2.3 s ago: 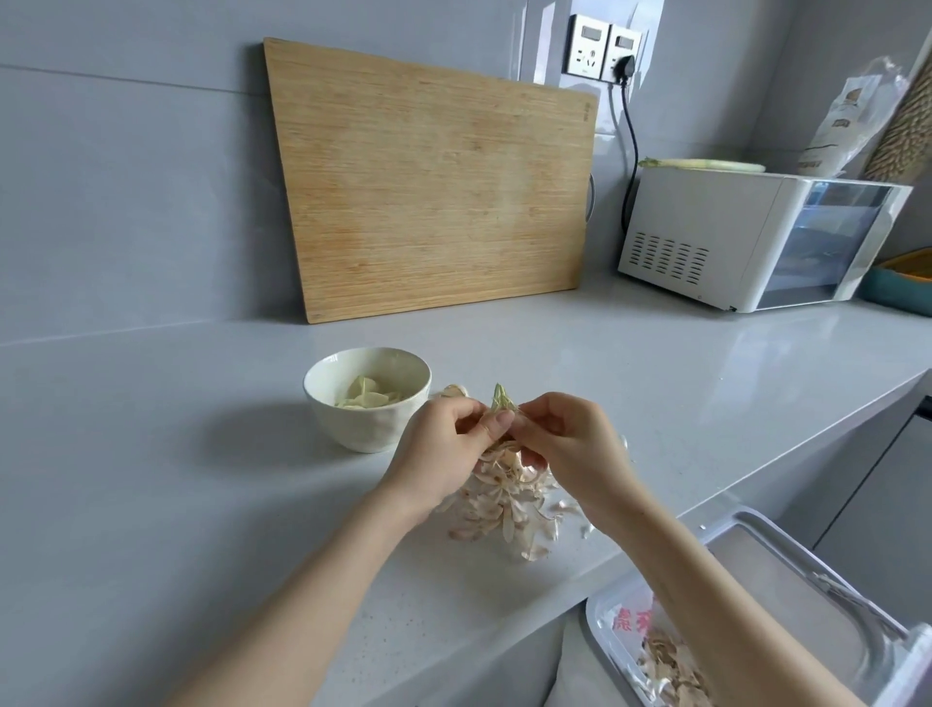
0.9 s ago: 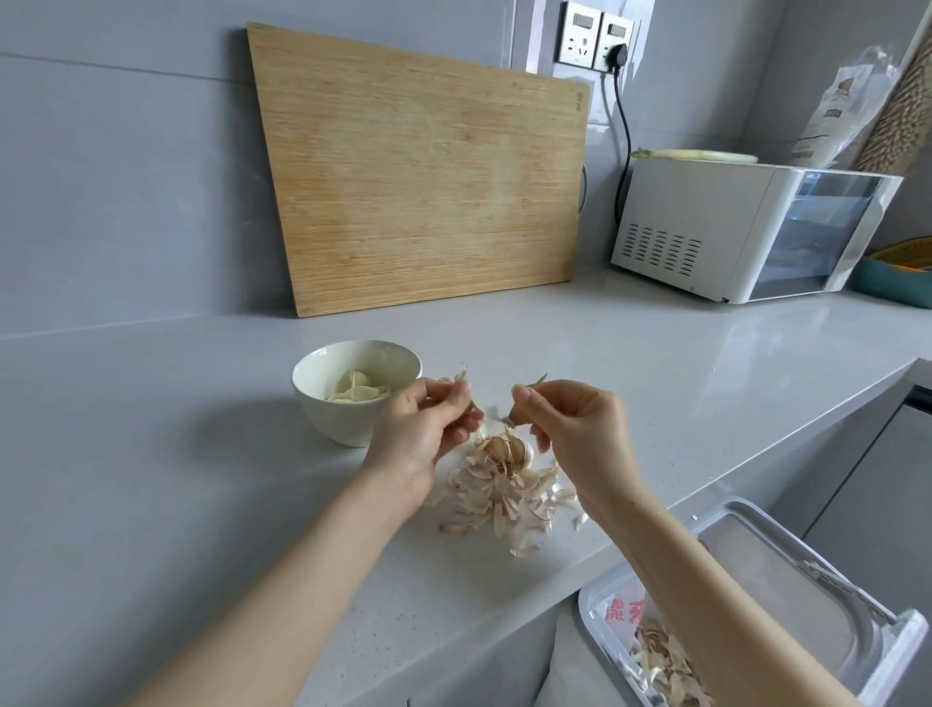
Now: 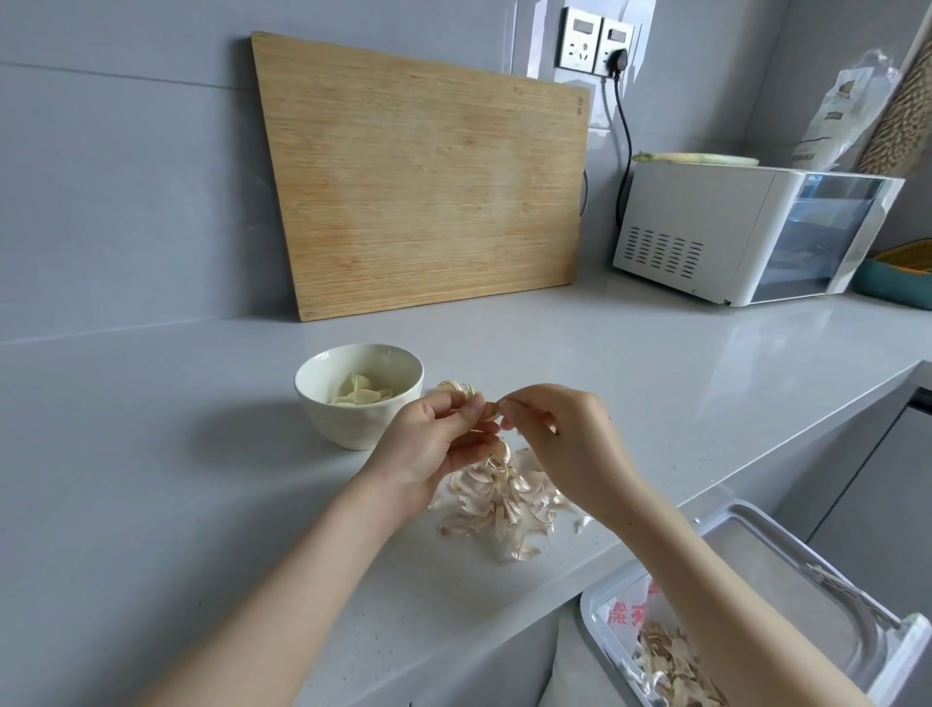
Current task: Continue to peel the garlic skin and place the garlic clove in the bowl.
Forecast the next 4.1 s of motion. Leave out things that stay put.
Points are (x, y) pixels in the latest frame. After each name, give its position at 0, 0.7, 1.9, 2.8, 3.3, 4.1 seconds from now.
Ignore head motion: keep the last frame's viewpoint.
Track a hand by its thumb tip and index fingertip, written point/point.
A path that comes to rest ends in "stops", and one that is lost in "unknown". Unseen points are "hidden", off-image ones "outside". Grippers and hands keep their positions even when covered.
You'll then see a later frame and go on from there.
slender garlic clove: (481, 408) (496, 420) (484, 432) (484, 444) (489, 409) (494, 404)
left hand: (487, 396)/(496, 410) (502, 414)/(506, 434) (488, 406)/(486, 434) (488, 424)/(483, 448) (498, 407)/(499, 424) (502, 409)/(499, 427)
right hand: (505, 404)/(498, 420) (516, 406)/(506, 423) (497, 422)/(487, 424) (494, 439)/(489, 445) (501, 423)/(492, 425) (515, 419)/(505, 430)

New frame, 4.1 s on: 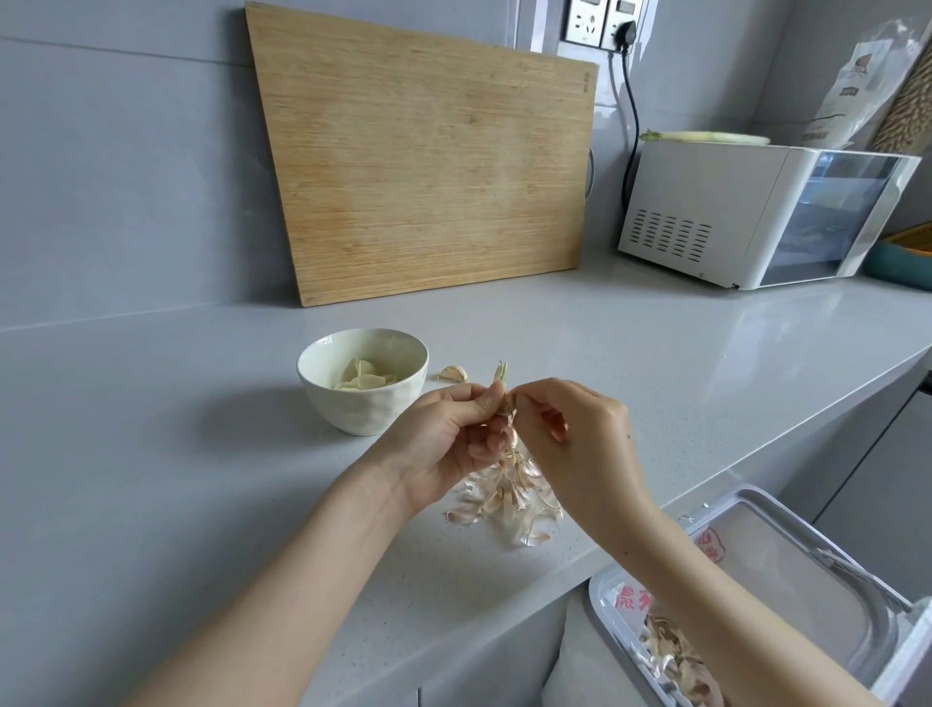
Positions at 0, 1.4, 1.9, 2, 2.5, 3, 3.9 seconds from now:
slender garlic clove: (502, 388) (513, 402) (485, 375) (491, 384) (500, 408) (511, 419) (505, 403)
left hand: (510, 393)/(508, 411) (513, 392)/(524, 406) (492, 370)/(503, 377) (496, 380)/(504, 384) (483, 398)/(488, 420) (480, 386)/(485, 412) (503, 407)/(514, 406)
right hand: (524, 403)/(513, 414) (519, 389)/(514, 407) (526, 430)/(538, 451) (509, 417)/(522, 448) (509, 393)/(508, 406) (519, 404)/(516, 414) (548, 425)/(528, 416)

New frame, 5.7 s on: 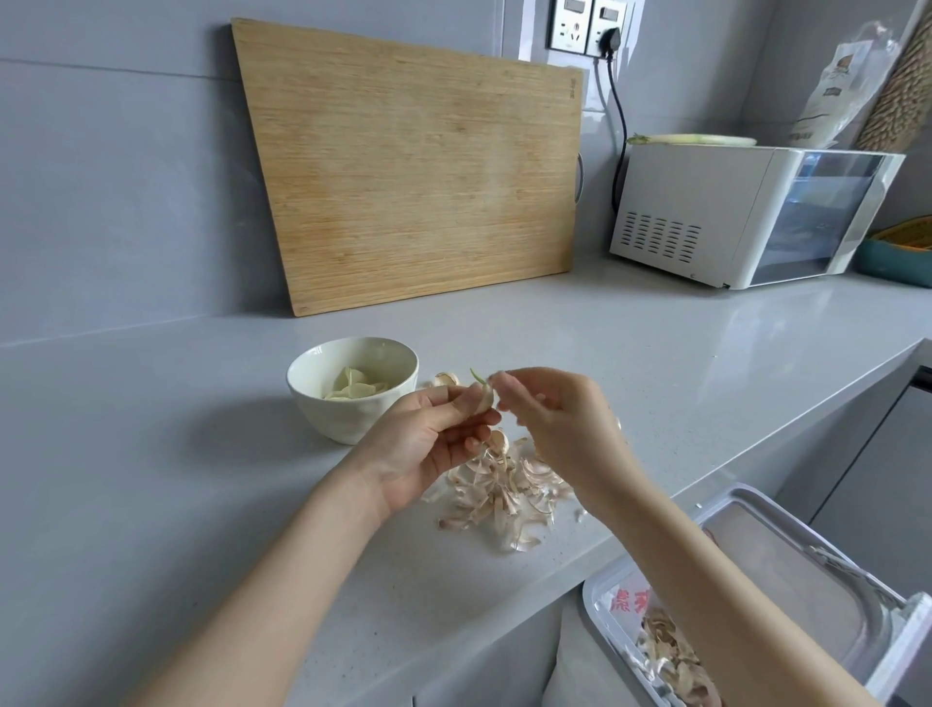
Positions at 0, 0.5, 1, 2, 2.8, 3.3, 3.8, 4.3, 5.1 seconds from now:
slender garlic clove: (488, 394) (488, 394) (476, 391) (484, 412) (486, 397) (470, 379) (392, 358) hidden hidden
sprouted garlic clove: (497, 440) (497, 440) (497, 440) (497, 440) (497, 440) (497, 440) (493, 438) (501, 384) (504, 393)
left hand: (486, 391)/(494, 403) (493, 401)/(496, 404) (485, 387)/(487, 396) (485, 392)/(474, 401) (480, 395)/(491, 383) (463, 384)/(466, 354) (389, 349)/(392, 321) (500, 379)/(489, 385) (476, 370)/(483, 404)
right hand: (496, 374)/(486, 397) (488, 380)/(494, 403) (510, 378)/(519, 406) (501, 404)/(508, 435) (532, 396)/(537, 422) (532, 392)/(530, 401) (492, 428)/(497, 437) (492, 394)/(489, 390) (502, 406)/(510, 396)

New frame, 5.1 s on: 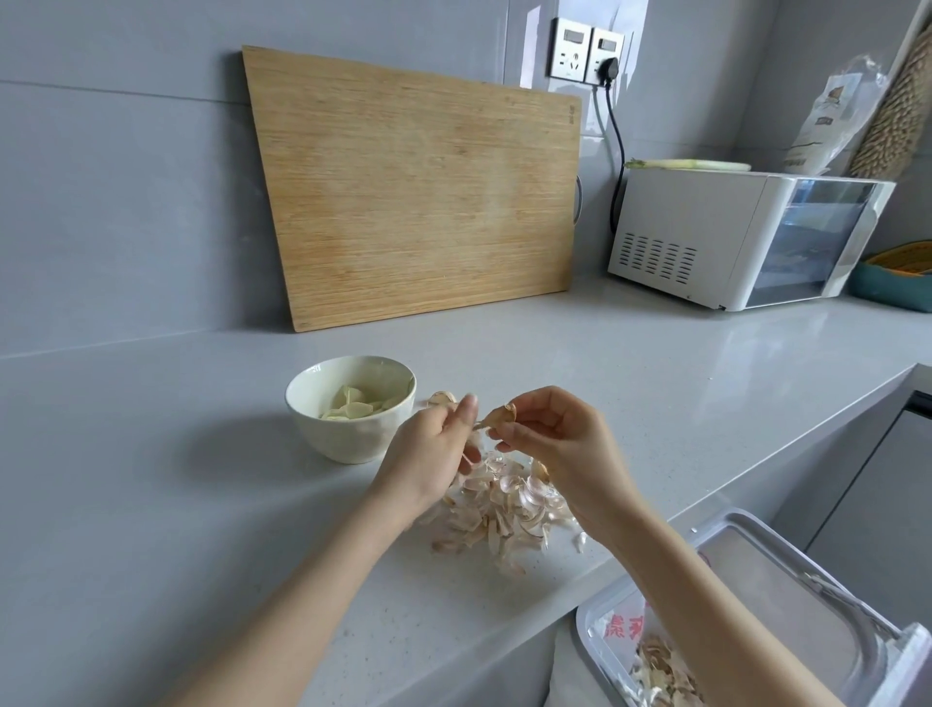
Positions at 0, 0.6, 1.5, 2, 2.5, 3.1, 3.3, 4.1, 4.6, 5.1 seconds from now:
sprouted garlic clove: (499, 417) (472, 422) (484, 429) (460, 437) (458, 439) (484, 420) (483, 418) (488, 424) (482, 419) (484, 412)
left hand: (472, 392)/(479, 425) (470, 402)/(480, 408) (483, 407)/(500, 414) (475, 423)/(470, 435) (468, 426)/(473, 434) (494, 419)/(492, 418) (488, 415)/(489, 415) (488, 416)/(492, 411) (479, 420)/(475, 396) (485, 414)/(491, 404)
right hand: (498, 429)/(506, 418) (483, 423)/(472, 424) (522, 402)/(508, 414) (527, 404)/(525, 422) (461, 433)/(461, 435) (495, 417)/(493, 430) (489, 416)/(487, 429) (502, 391)/(497, 413) (511, 414)/(506, 408) (483, 423)/(488, 420)

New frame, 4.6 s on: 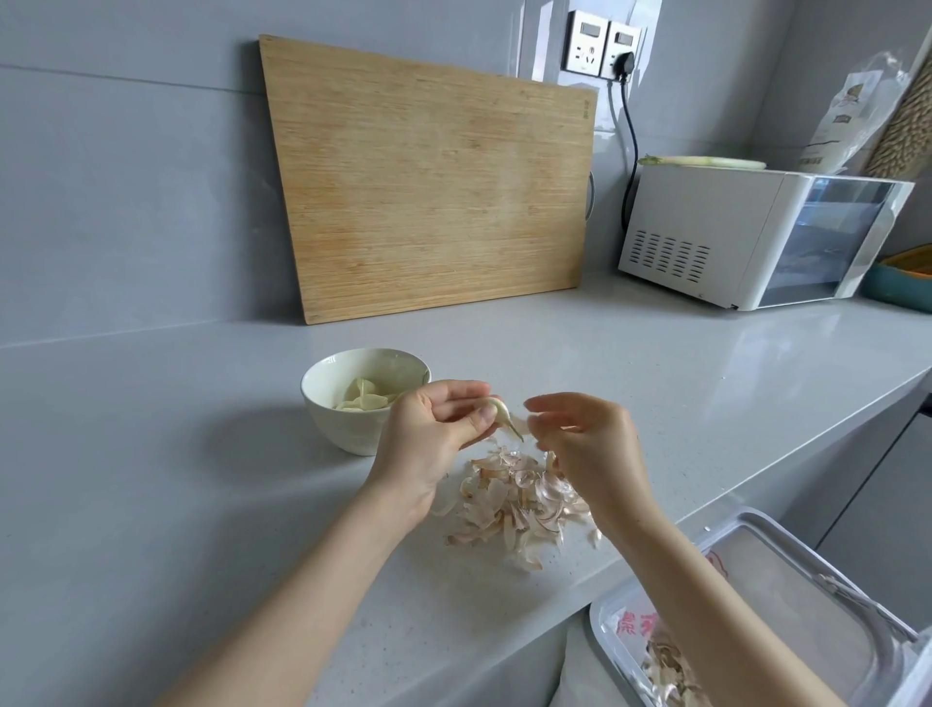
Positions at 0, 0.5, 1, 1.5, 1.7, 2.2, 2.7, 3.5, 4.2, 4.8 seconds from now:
sprouted garlic clove: (501, 413) (504, 405) (498, 405) (496, 415) (496, 411) (486, 380) (503, 400) (500, 392) (514, 435) (519, 426)
left hand: (495, 414)/(491, 390) (503, 408)/(509, 398) (507, 412)/(509, 388) (499, 423)/(503, 389) (500, 414)/(500, 393) (479, 391)/(482, 366) (498, 406)/(497, 385) (501, 400)/(485, 387) (522, 442)/(501, 429) (523, 435)/(501, 425)
right hand: (527, 408)/(522, 402) (500, 417)/(505, 414) (511, 400)/(502, 407) (513, 408)/(502, 418) (519, 402)/(511, 411) (541, 407)/(536, 435) (509, 388)/(498, 413) (519, 394)/(505, 412) (506, 388)/(511, 442) (513, 385)/(513, 432)

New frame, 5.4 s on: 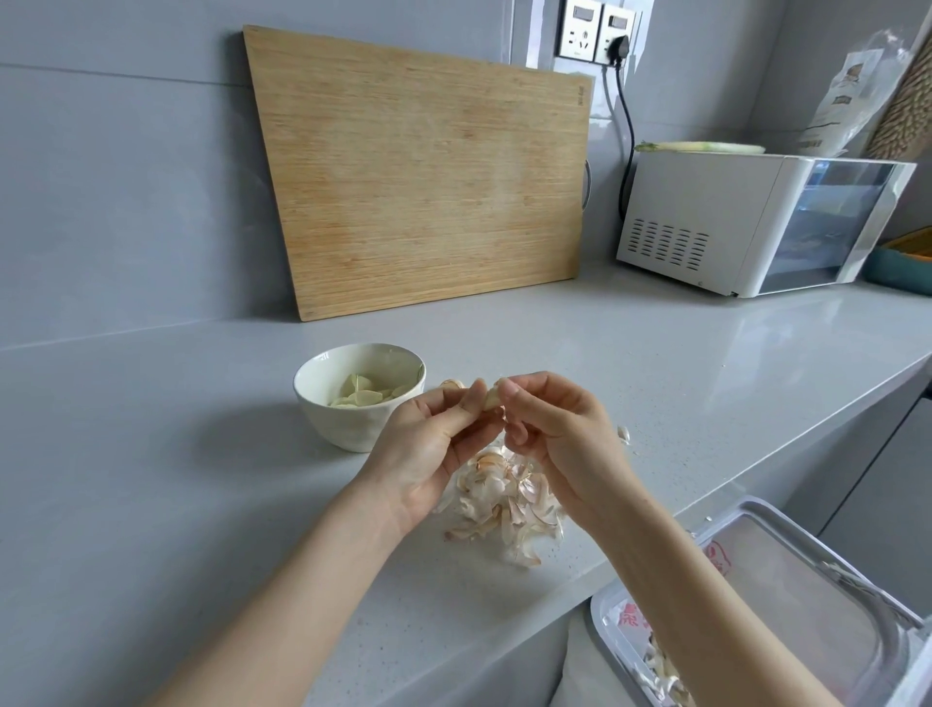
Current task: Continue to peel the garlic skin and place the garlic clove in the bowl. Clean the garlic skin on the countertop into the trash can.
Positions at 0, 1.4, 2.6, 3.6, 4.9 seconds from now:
bunch of unpeeled garlic: hidden (555, 458) (564, 412) (579, 420) (579, 420)
pile of garlic skins: (504, 501) (504, 501) (504, 501) (514, 480) outside
left hand: (487, 386)/(496, 396) (406, 367)/(413, 364) (468, 426)/(483, 425) (452, 389)/(466, 389) (496, 384)/(534, 388)
right hand: (498, 389)/(498, 399) (542, 446)/(560, 461) (582, 414)/(570, 401) (467, 482)/(463, 436) (694, 475)/(700, 504)

